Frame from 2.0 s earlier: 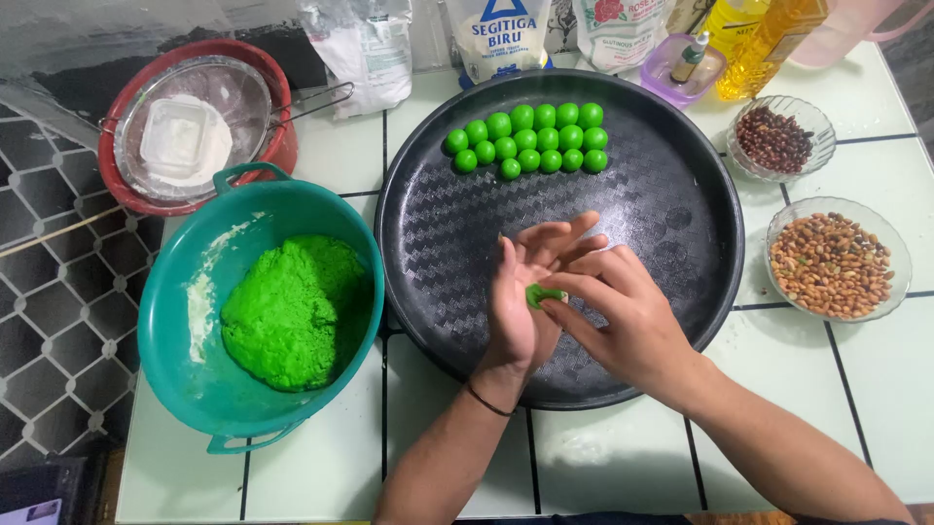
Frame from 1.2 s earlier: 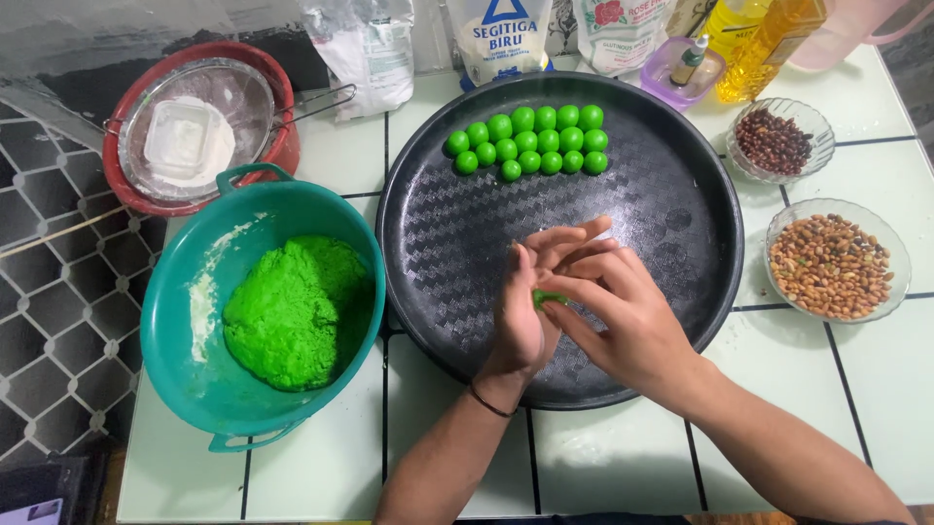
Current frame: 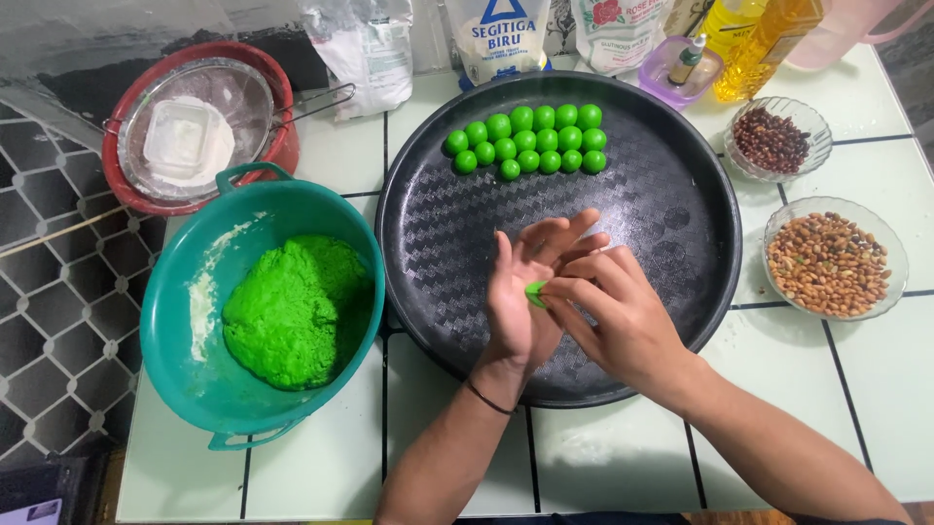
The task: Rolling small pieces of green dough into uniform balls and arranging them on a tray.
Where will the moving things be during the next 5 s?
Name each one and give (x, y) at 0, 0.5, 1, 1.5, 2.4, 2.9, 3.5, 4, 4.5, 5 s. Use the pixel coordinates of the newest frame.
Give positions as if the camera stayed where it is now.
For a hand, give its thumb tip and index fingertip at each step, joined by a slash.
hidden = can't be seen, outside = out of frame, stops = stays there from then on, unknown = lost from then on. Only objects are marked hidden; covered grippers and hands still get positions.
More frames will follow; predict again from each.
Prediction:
left hand: (498, 235)/(560, 223) (483, 234)/(541, 218) (478, 231)/(535, 216) (475, 228)/(535, 214) (473, 227)/(532, 212) (464, 227)/(521, 210) (465, 224)/(522, 210) (471, 224)/(523, 212) (473, 223)/(530, 212) (487, 224)/(537, 218)
right hand: (546, 296)/(544, 286) (550, 296)/(546, 286) (552, 295)/(548, 285) (559, 293)/(557, 279) (571, 287)/(566, 277) (574, 301)/(562, 283) (564, 333)/(554, 284) stops

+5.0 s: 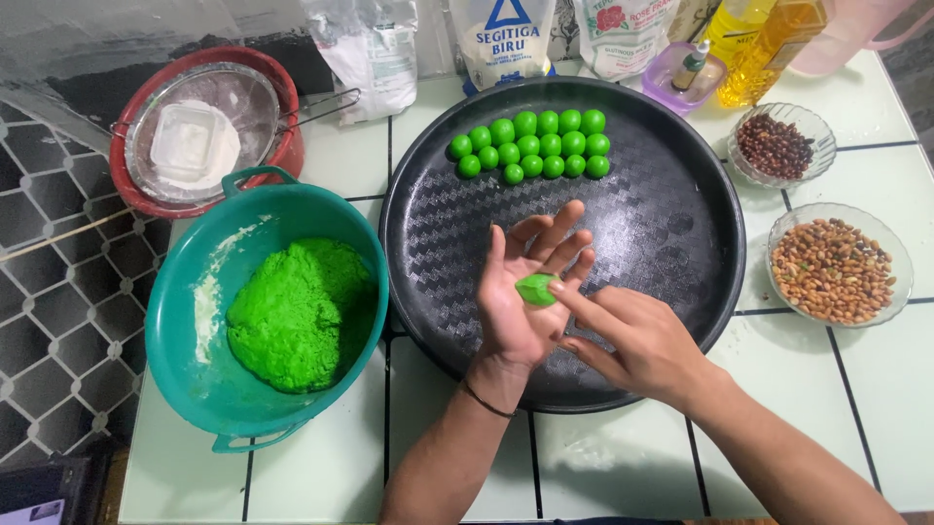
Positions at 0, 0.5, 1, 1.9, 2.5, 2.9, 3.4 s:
small piece of green dough: (537, 290) (540, 291) (537, 294) (548, 298) (562, 304) (593, 324) (578, 327)
left hand: (492, 228)/(541, 222) (507, 228)/(556, 221) (513, 229)/(563, 219) (502, 229)/(563, 201) (495, 238)/(563, 204) (541, 286)/(601, 240) (529, 270)/(597, 232)
right hand: (567, 338)/(556, 289) (562, 332)/(543, 291) (565, 328)/(549, 285) (543, 316)/(545, 278) (570, 328)/(556, 250) (706, 311)/(665, 219) (640, 359)/(604, 275)

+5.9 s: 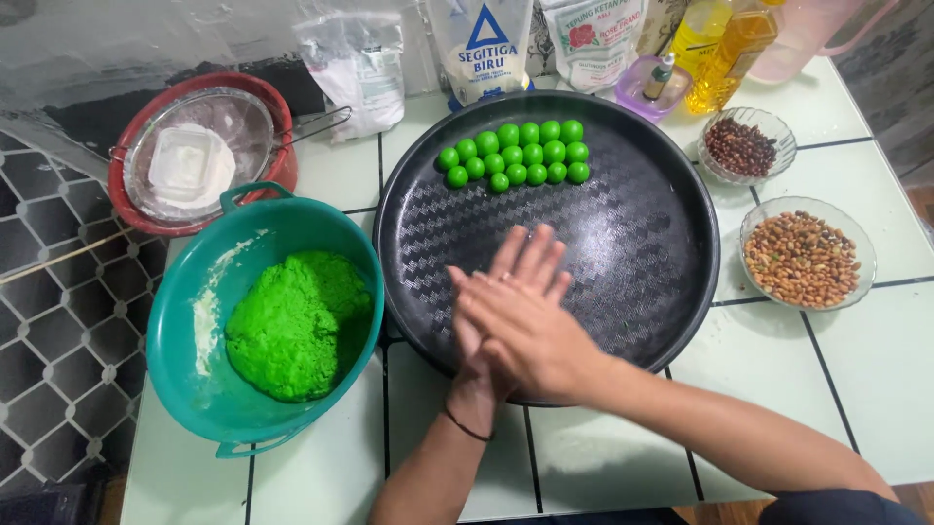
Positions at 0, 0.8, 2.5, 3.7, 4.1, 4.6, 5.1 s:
left hand: (457, 270)/(526, 231) (486, 284)/(513, 232) (467, 263)/(548, 227) (456, 268)/(530, 234) (456, 257)/(512, 225) (458, 237)/(520, 203) (470, 230)/(529, 193)
right hand: (477, 341)/(457, 294) (484, 328)/(465, 273) (489, 352)/(465, 307) (480, 360)/(458, 316) (481, 354)/(459, 310) (475, 330)/(456, 285) (494, 278)/(479, 229)

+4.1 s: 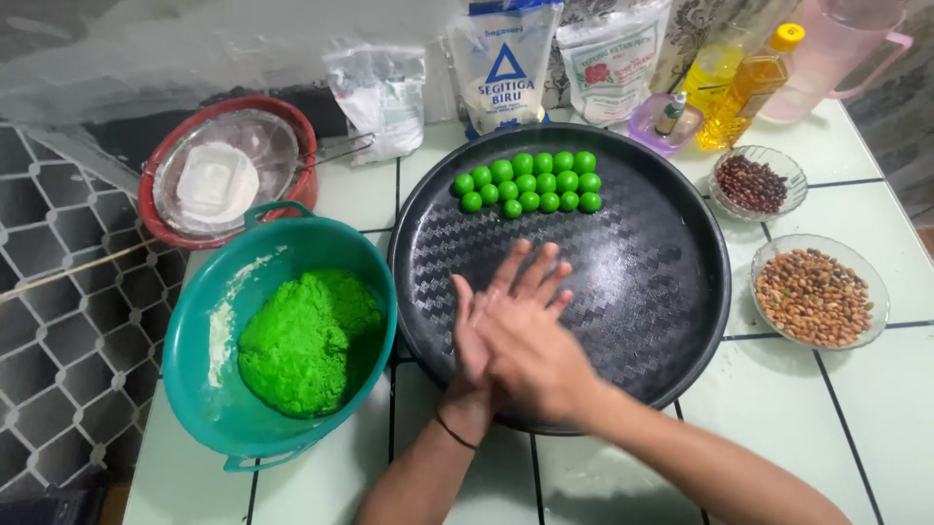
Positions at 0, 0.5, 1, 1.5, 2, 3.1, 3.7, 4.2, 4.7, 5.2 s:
left hand: (468, 278)/(525, 248) (472, 257)/(533, 226) (484, 252)/(542, 217) (503, 273)/(572, 234) (481, 269)/(554, 239) (542, 281)/(522, 247) (481, 246)/(546, 214) (485, 244)/(554, 214) (491, 249)/(556, 219) (499, 260)/(573, 229)
right hand: (492, 375)/(472, 330) (487, 351)/(469, 305) (507, 300)/(494, 251) (505, 347)/(488, 298) (520, 332)/(505, 283) (493, 357)/(474, 306) (505, 320)/(489, 272) (505, 319)/(491, 268) (516, 307)/(503, 253) (502, 330)/(488, 274)

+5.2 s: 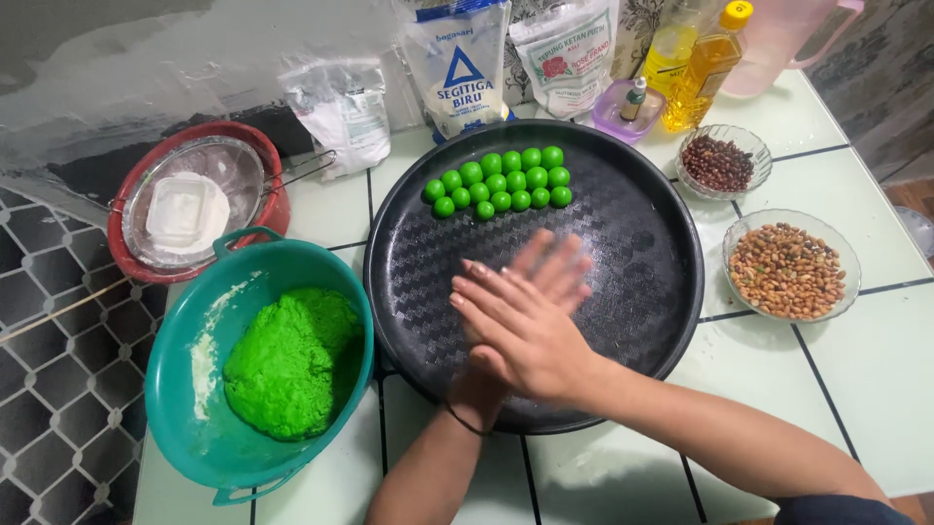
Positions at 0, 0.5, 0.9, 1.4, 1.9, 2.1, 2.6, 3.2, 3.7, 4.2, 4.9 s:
left hand: (469, 271)/(540, 233) (462, 299)/(485, 244) (477, 318)/(457, 267) (456, 281)/(513, 242) (460, 291)/(524, 239) (495, 304)/(522, 279) (464, 282)/(518, 243) (455, 278)/(521, 234) (480, 344)/(464, 284) (451, 281)/(515, 244) (494, 314)/(512, 283)
right hand: (473, 344)/(454, 290) (480, 307)/(467, 258) (474, 336)/(453, 280) (474, 337)/(456, 284) (466, 363)/(445, 308) (480, 334)/(464, 276) (475, 357)/(452, 303) (467, 379)/(440, 328) (470, 373)/(447, 320) (477, 365)/(454, 314) (485, 348)/(465, 296)

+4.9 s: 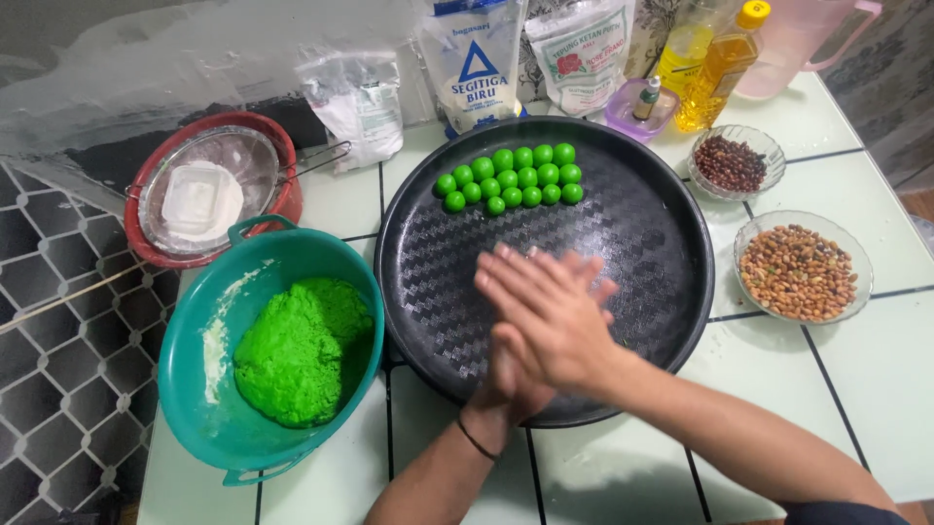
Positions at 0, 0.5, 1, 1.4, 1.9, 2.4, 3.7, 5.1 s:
left hand: (503, 304)/(522, 275) (469, 261)/(535, 230) (499, 307)/(519, 265) (482, 285)/(543, 241) (499, 311)/(494, 264) (467, 278)/(531, 235) (457, 277)/(502, 229) (469, 272)/(519, 248)
right hand: (497, 332)/(479, 280) (484, 348)/(461, 301) (474, 354)/(458, 306) (477, 353)/(457, 308) (479, 354)/(460, 305) (485, 330)/(469, 279) (477, 332)/(461, 275) (514, 301)/(491, 251)

